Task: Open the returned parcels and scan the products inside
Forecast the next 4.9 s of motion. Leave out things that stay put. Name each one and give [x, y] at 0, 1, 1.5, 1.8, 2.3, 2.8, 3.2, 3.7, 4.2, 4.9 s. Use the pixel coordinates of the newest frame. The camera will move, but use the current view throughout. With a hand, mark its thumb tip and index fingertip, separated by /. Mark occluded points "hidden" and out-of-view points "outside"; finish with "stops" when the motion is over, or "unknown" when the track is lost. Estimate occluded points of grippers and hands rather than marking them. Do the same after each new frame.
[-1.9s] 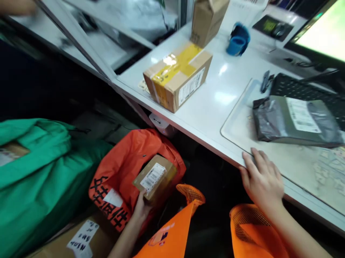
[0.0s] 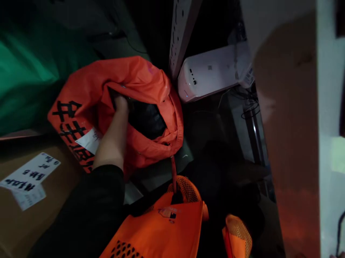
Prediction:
taped cardboard box with red print: hidden hidden hidden [153, 114] [173, 196] hidden hidden hidden hidden hidden

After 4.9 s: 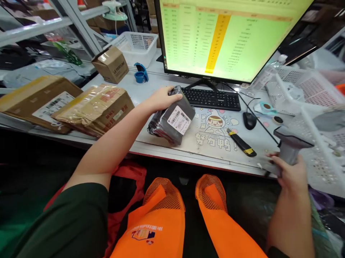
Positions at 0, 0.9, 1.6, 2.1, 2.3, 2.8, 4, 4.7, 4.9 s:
gray plastic mailer bag: [172, 118] [174, 133] [175, 134] [192, 133] [195, 138] [198, 139] [210, 144] [221, 145] [220, 142]
gray handheld barcode scanner: [288, 149] hidden [273, 146] stops
black and yellow utility knife: [241, 143] [241, 143] [241, 143] [236, 138] [239, 139] [218, 155] [280, 162] [246, 156] [299, 194]
left hand: [181, 95]/[177, 89] [180, 108]/[180, 111] [179, 106]/[181, 108] [185, 146]/[191, 126] [195, 164]/[203, 158] [192, 141]/[191, 133] [198, 151]/[189, 131] [214, 167]/[213, 163] [203, 156]/[205, 151]

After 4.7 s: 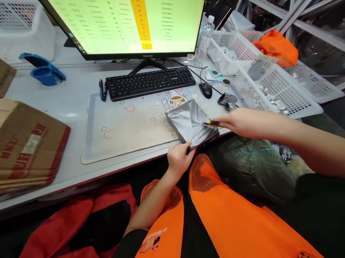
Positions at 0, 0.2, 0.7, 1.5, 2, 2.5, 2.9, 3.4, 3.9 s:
gray plastic mailer bag: [191, 123] [189, 120] [186, 123] [171, 124] [165, 126] [170, 133] [169, 136] [172, 136] [171, 134]
light blue product box: hidden hidden hidden [170, 123] [165, 124] [172, 136] [170, 137] [173, 144] [175, 139]
black and yellow utility knife: [215, 123] [255, 133] [212, 113] stops
left hand: [193, 146]/[191, 143] [179, 141]/[179, 136] [180, 114]/[178, 112] [145, 113]/[145, 115] [182, 141]/[170, 145] [170, 160]/[158, 166] [151, 146]/[147, 153] [162, 163]/[157, 146] [149, 151]/[145, 124]
right hand: [219, 126]/[213, 126] [259, 133]/[251, 130] [192, 117]/[190, 108] [193, 130]/[196, 135] [180, 134]/[185, 138] [186, 155]/[198, 152] [181, 141]/[190, 145] [181, 159]/[168, 157] [178, 150]/[184, 144]

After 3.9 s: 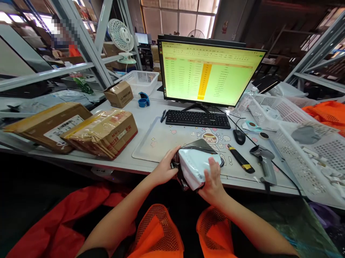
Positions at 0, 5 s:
light blue product box: [198, 166] [206, 153]
left hand: [174, 168]/[181, 146] [190, 144]/[193, 140]
right hand: [197, 179]/[205, 172] [266, 159]/[270, 163]

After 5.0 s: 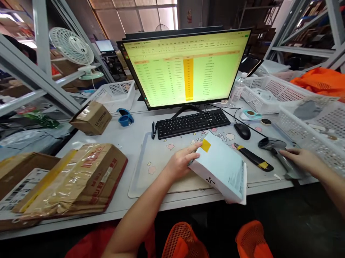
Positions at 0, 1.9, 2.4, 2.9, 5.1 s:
taped cardboard box with red print: [78, 181] [78, 181] [89, 177] [170, 168] [173, 168]
gray handheld barcode scanner: [278, 154] [321, 168] [317, 167] [313, 167] [283, 150]
black and yellow utility knife: [253, 158] [253, 158] [253, 158] [253, 158] [247, 150]
left hand: [196, 161]/[199, 157] [190, 175]/[193, 164] [95, 193]/[40, 198] [161, 195]/[120, 167] [156, 187]/[140, 153]

